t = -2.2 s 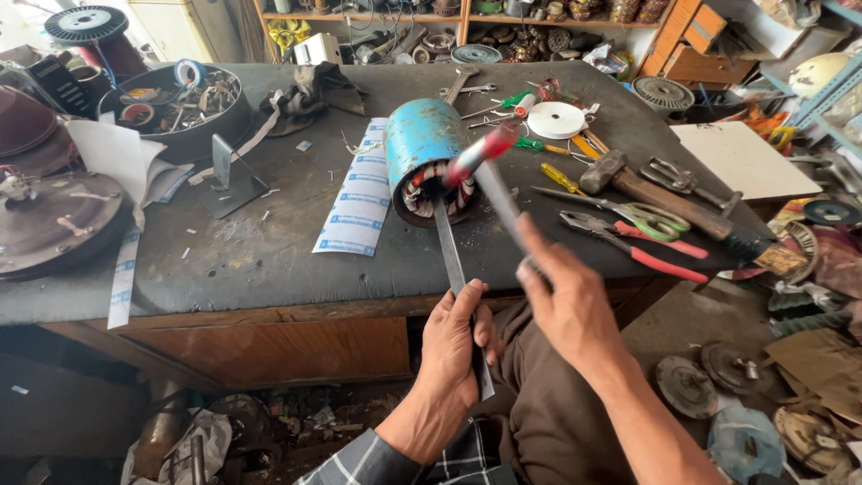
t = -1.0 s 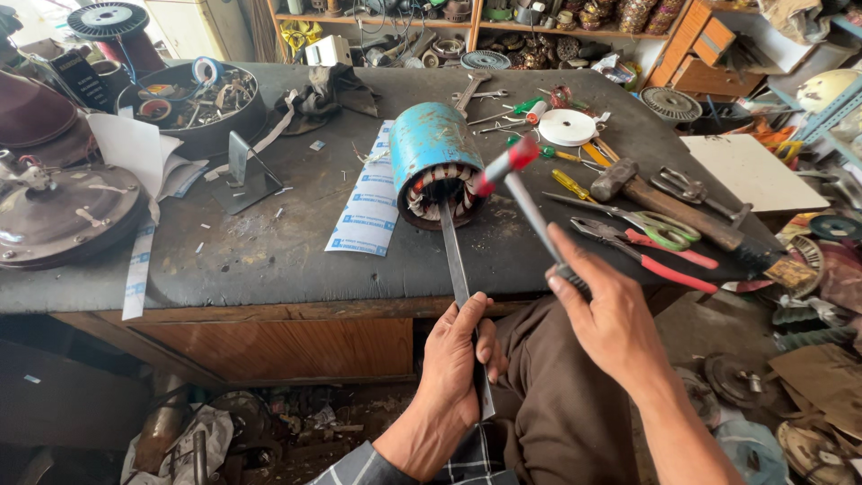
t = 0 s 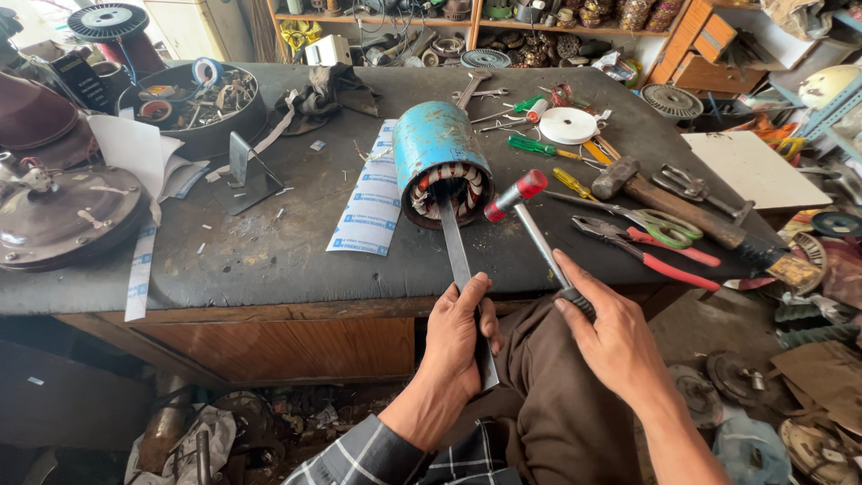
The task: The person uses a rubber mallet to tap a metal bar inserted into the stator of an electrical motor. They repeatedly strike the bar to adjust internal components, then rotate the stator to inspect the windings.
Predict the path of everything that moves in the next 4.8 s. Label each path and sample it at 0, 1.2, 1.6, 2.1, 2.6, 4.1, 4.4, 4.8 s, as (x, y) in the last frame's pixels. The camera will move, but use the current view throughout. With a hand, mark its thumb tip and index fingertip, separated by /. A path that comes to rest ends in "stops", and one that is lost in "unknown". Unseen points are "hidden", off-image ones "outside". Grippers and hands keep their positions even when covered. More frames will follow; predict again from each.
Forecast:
red-tipped mallet: (532, 229) (510, 223) (537, 192) (533, 192) (528, 193) (511, 234) (516, 222) (507, 211)
left hand: (482, 273)/(484, 287) (475, 254)/(481, 266) (485, 263)/(487, 274) (485, 256)/(488, 269) (482, 253)/(484, 265) (462, 249)/(475, 264) (460, 251)/(472, 265) (459, 267)/(469, 280)
right hand: (557, 301)/(561, 247) (533, 295)/(537, 241) (543, 266)/(556, 212) (540, 265)/(553, 211) (538, 264)/(549, 208) (531, 305)/(536, 249) stops

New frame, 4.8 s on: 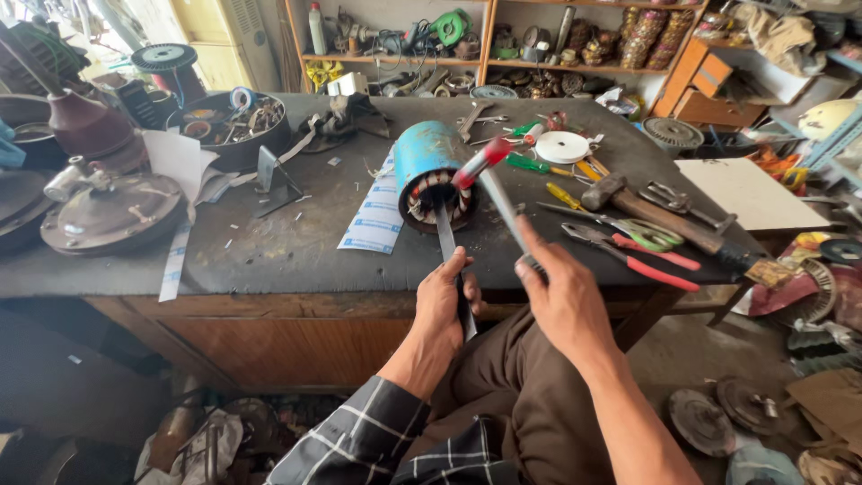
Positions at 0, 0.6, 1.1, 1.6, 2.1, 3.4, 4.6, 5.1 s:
red-tipped mallet: (497, 195) (484, 221) (507, 192) (526, 230) (524, 231) (525, 207) (490, 150) (504, 138)
left hand: (459, 250)/(468, 263) (461, 259)/(472, 275) (461, 277)/(473, 292) (463, 259)/(474, 270) (461, 236)/(473, 248) (464, 251)/(475, 264) (466, 272)/(475, 285) (461, 270)/(472, 283)
right hand: (521, 272)/(522, 221) (514, 277)/(508, 230) (526, 271)/(530, 220) (539, 297)/(548, 252) (539, 293)/(544, 247) (539, 273)/(544, 226) (492, 207)/(500, 165) (501, 196)/(514, 153)

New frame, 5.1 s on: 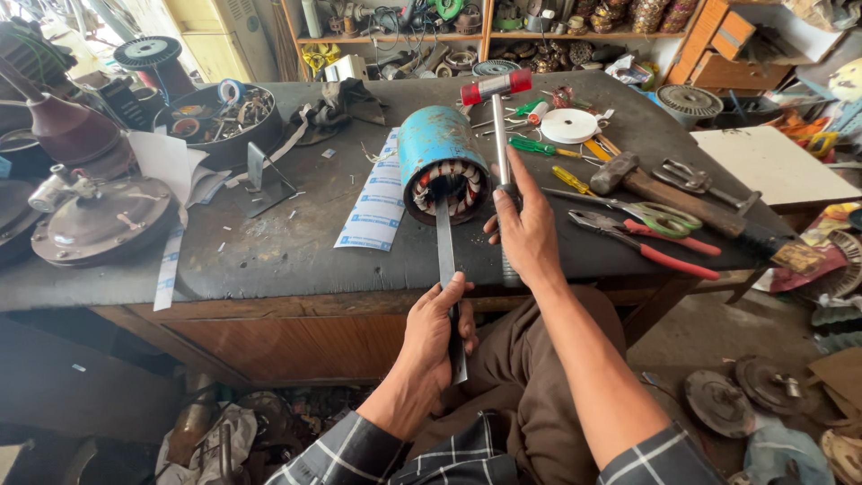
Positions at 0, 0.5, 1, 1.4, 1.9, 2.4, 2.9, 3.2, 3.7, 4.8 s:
red-tipped mallet: (500, 128) (468, 120) (456, 116) (446, 118) (497, 119) (520, 182) (501, 174) (498, 173) (495, 174) (504, 190)
flat metal bar: (447, 278) (443, 279) (440, 261) (438, 253) (436, 252) (445, 254) (448, 253) (446, 253) (443, 253) (439, 253)
left hand: (457, 274)/(469, 287) (455, 275)/(466, 291) (451, 248)/(462, 263) (445, 240)/(460, 256) (440, 237)/(454, 250) (449, 240)/(460, 253) (454, 240)/(464, 253) (453, 237)/(463, 250) (449, 237)/(461, 248) (440, 235)/(456, 247)
right hand: (498, 192)/(511, 144) (475, 186)/(482, 135) (471, 178)/(474, 127) (464, 176)/(463, 128) (500, 196)/(514, 141) (522, 253)/(534, 203) (507, 240)/(518, 190) (504, 240)/(512, 190) (504, 241)/(512, 187) (514, 274)/(525, 220)

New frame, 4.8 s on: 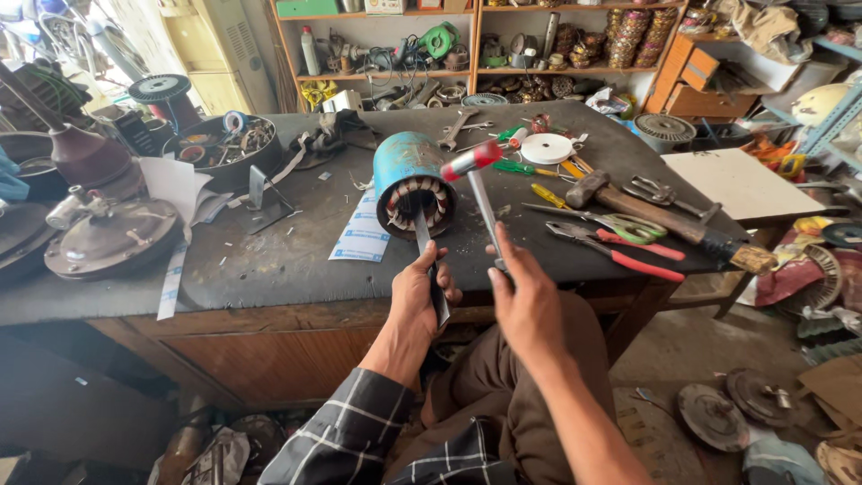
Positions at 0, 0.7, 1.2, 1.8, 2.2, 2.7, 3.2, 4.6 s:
red-tipped mallet: (481, 195) (472, 221) (460, 218) (480, 237) (489, 197) (481, 193) (462, 218) (420, 119)
flat metal bar: (428, 259) (428, 270) (426, 279) (427, 272) (432, 265) (431, 258) (431, 262) (401, 297)
left hand: (429, 242)/(444, 253) (428, 258)/(444, 269) (428, 271)/(446, 282) (430, 263)/(446, 273) (434, 251)/(449, 262) (432, 238)/(446, 249) (433, 247)/(446, 258) (414, 343)/(409, 344)
right hand: (493, 271)/(499, 221) (491, 283)/(492, 230) (486, 278)/(486, 223) (500, 301)/(503, 254) (500, 268)/(507, 218) (496, 260)/(501, 211) (485, 281)/(481, 229) (427, 185)/(417, 161)

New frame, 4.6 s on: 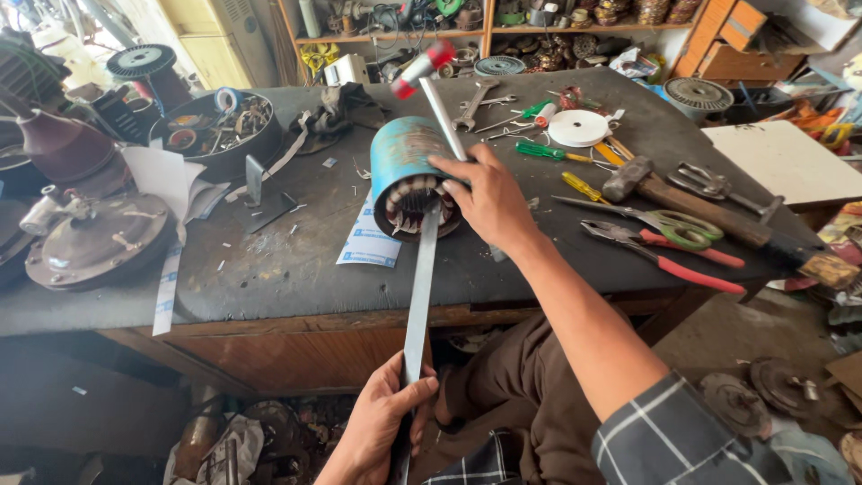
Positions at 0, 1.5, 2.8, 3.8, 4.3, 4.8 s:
red-tipped mallet: (438, 108) (456, 121) (623, 186) (491, 159) (482, 153) (528, 188)
flat metal bar: (418, 323) (428, 282) (432, 281) (429, 277) (438, 283) (436, 285)
red-handled pliers: (653, 252) (653, 252) (659, 246) (523, 215) (518, 222) (518, 222)
left hand: (434, 379)/(427, 378) (444, 269)/(439, 281) (446, 268)/(443, 276) (442, 267)/(446, 272) (457, 275)/(450, 286) (456, 274)/(450, 282)
right hand: (446, 188)/(434, 159) (482, 200)/(480, 134) (624, 251)/(627, 232) (487, 228)/(491, 199) (476, 223)/(473, 191) (507, 270)/(509, 229)

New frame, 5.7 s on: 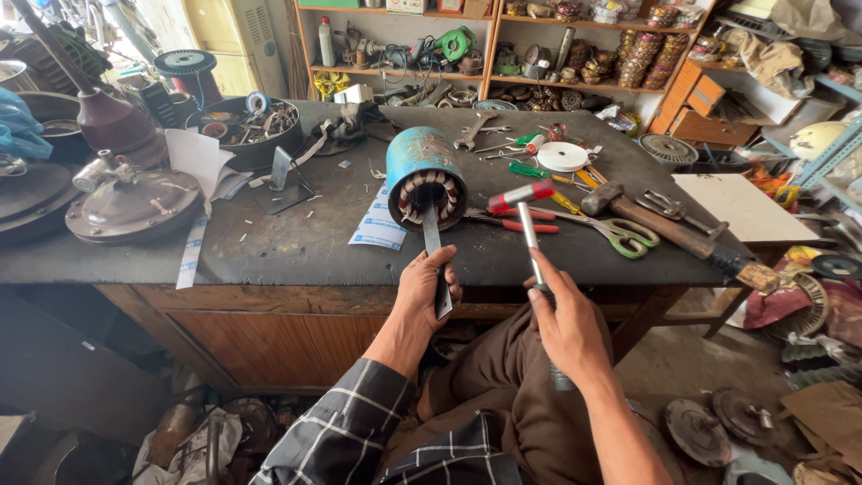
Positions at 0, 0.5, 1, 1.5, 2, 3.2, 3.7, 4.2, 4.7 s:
red-tipped mallet: (528, 228) (465, 219) (465, 218) (475, 216) (514, 226) (500, 212) (496, 223) (506, 235) (516, 210)
flat metal bar: (435, 253) (435, 256) (435, 260) (432, 271) (440, 285) (438, 253) (435, 264) (439, 253) (441, 250)
left hand: (451, 246)/(442, 252) (450, 249)/(449, 246) (451, 258)/(451, 254) (449, 276)/(449, 271) (460, 301)/(460, 298) (458, 249)/(455, 246) (455, 267)/(454, 264) (459, 241)/(451, 249) (456, 239)/(451, 250)
right hand: (532, 293)/(533, 247) (483, 278)/(481, 230) (484, 275)/(483, 225) (491, 277)/(490, 228) (520, 292)/(530, 245) (510, 278)/(516, 229) (510, 284)/(512, 234) (518, 298)/(525, 253) (515, 272)/(528, 228)

